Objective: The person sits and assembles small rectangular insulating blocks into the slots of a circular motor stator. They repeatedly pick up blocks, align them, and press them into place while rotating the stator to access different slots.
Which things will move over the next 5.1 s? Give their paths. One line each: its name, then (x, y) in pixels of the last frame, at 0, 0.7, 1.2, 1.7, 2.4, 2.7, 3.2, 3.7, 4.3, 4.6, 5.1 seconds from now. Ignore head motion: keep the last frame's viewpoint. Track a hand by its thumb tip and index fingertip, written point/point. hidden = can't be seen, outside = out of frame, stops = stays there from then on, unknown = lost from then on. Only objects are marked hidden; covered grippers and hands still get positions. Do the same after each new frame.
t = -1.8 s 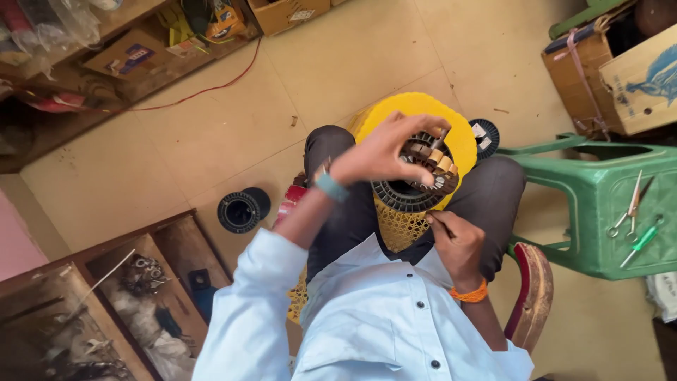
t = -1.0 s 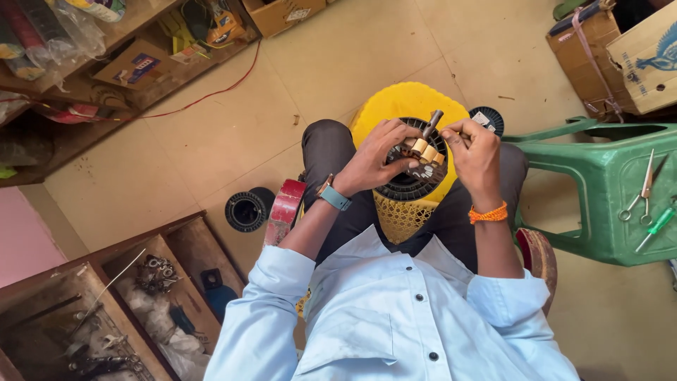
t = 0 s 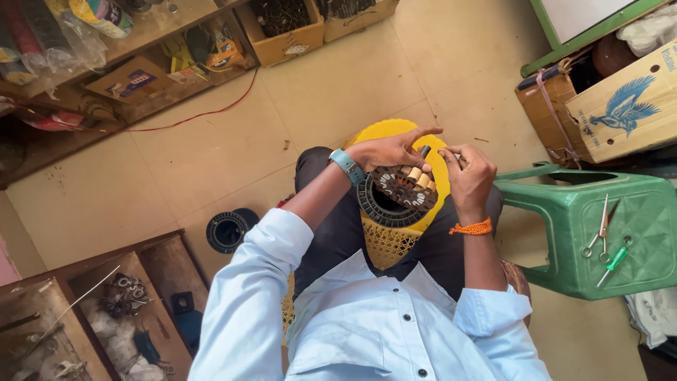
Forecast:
circular motor stator with metal shaft: (407, 183) (390, 187) (394, 189) (399, 190) (398, 190) (400, 188) stops
left hand: (434, 169)/(445, 129) (392, 168)/(398, 166) (393, 174)/(399, 170) (402, 196)/(395, 175) (405, 197)/(393, 182) (369, 169)/(379, 153) (386, 179)/(390, 175) (389, 186)/(389, 174) (390, 180)/(388, 166) (389, 182)/(388, 170) (410, 201)/(396, 178)
right hand: (443, 150)/(451, 151) (402, 182)/(410, 179) (393, 224)/(395, 221) (435, 223)/(436, 218) (400, 157)/(397, 153) (389, 155)/(386, 150) (403, 206)/(406, 199) (406, 222)/(404, 220) (411, 219)/(407, 217) (413, 223)/(411, 222) (434, 219)/(432, 216)

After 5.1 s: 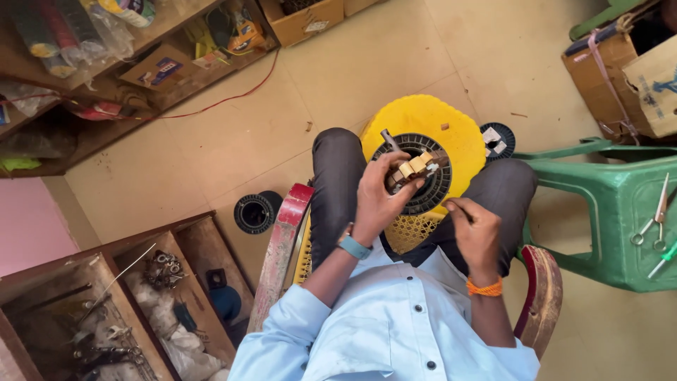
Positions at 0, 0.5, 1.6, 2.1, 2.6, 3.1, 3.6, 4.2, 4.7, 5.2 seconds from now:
left hand: (422, 184)/(407, 159) (417, 178)/(405, 162) (415, 177)/(403, 158) (414, 179)/(400, 156) (412, 176)/(401, 155) (408, 177)/(392, 151) (411, 177)/(387, 143) (410, 175)/(396, 143) (412, 172)/(406, 143) (422, 165)/(424, 153)
right hand: (450, 203)/(448, 200) (439, 161)/(438, 155) (423, 147)/(425, 141) (465, 200)/(465, 196) (458, 199)/(461, 195) (463, 189)/(466, 180) (425, 177)/(432, 170) (419, 170)/(429, 167) (430, 166)/(433, 166) (427, 160)/(433, 161)

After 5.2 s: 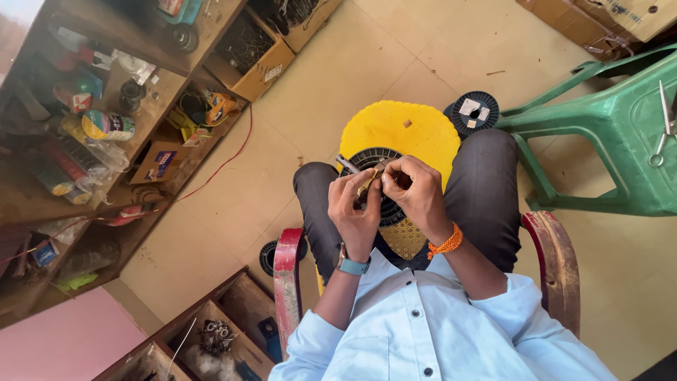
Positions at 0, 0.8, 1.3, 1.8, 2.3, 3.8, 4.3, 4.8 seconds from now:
left hand: (377, 182)/(372, 171) (374, 181)/(359, 165) (375, 180)/(364, 170) (381, 192)/(338, 172) (381, 188)/(349, 173) (383, 186)/(355, 177) stops
right hand: (382, 174)/(390, 172) (374, 175)/(381, 166) (383, 164)/(397, 164) (391, 201)/(393, 189) (413, 186)/(416, 183) (377, 158)/(380, 153) (368, 154)/(372, 149) (387, 156)/(390, 150)

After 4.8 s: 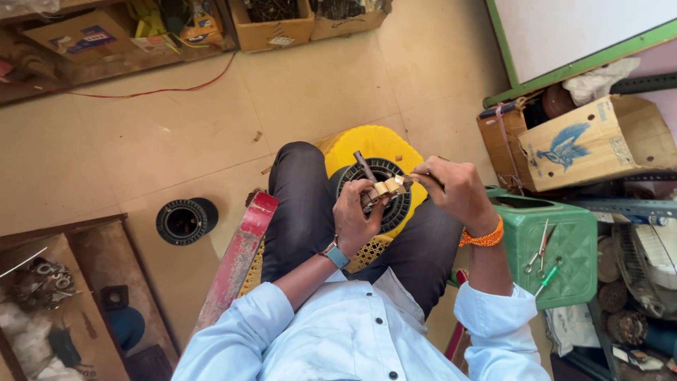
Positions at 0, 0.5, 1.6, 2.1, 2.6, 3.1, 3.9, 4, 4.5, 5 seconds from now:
left hand: (385, 199)/(371, 183) (387, 205)/(364, 169) (365, 189)/(359, 161) (381, 196)/(380, 177) (393, 198)/(383, 182) (389, 197)/(380, 185) (391, 199)/(381, 183) (391, 200)/(379, 181) (372, 177)/(368, 149) (374, 183)/(377, 173)
right hand: (415, 176)/(421, 173) (376, 147)/(381, 140) (386, 205)/(389, 207) (401, 221)/(401, 225) (419, 192)/(423, 189) (397, 169)/(402, 166) (382, 155)/(389, 150) (375, 148)/(381, 141) (365, 151)/(373, 145) (382, 198)/(390, 195)

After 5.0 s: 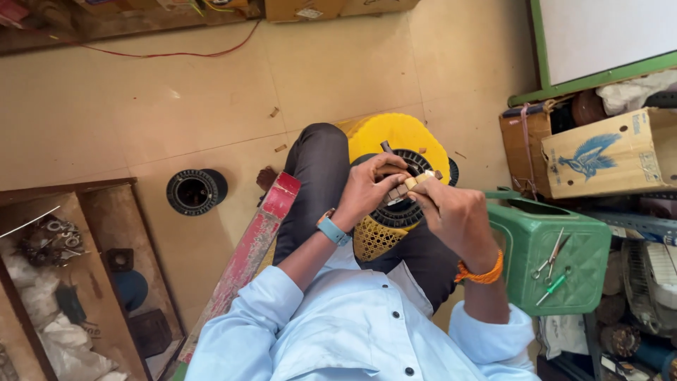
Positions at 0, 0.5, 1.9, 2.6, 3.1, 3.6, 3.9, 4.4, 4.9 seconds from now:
left hand: (401, 176)/(405, 165) (392, 177)/(399, 170) (417, 193)/(411, 178) (418, 193)/(411, 178) (418, 192)/(411, 176) (388, 168)/(384, 158) (395, 177)/(388, 162) (402, 184)/(400, 169) (414, 194)/(406, 180)
right hand: (413, 193)/(421, 191) (418, 191)/(422, 193) (455, 165)/(459, 162) (430, 160)/(437, 157) (423, 147)/(429, 143) (398, 145)/(400, 140) (413, 190)/(420, 188) (412, 220)/(412, 223) (453, 196)/(456, 191)

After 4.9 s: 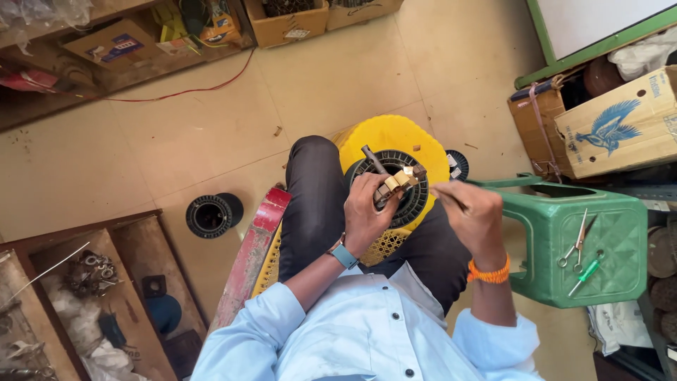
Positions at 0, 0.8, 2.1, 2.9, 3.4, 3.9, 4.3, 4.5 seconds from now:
left hand: (400, 193)/(389, 180) (397, 194)/(386, 183) (385, 174)/(373, 149) (377, 175)/(369, 160) (375, 181)/(361, 156) (377, 178)/(364, 157) (383, 182)/(380, 171) (380, 178)/(381, 174)
right hand: (438, 190)/(440, 185) (414, 163)/(410, 156) (375, 154)/(374, 150) (439, 156)/(446, 151) (412, 201)/(411, 195) (425, 217)/(422, 215) (420, 232)/(415, 230) (412, 235)/(407, 234)

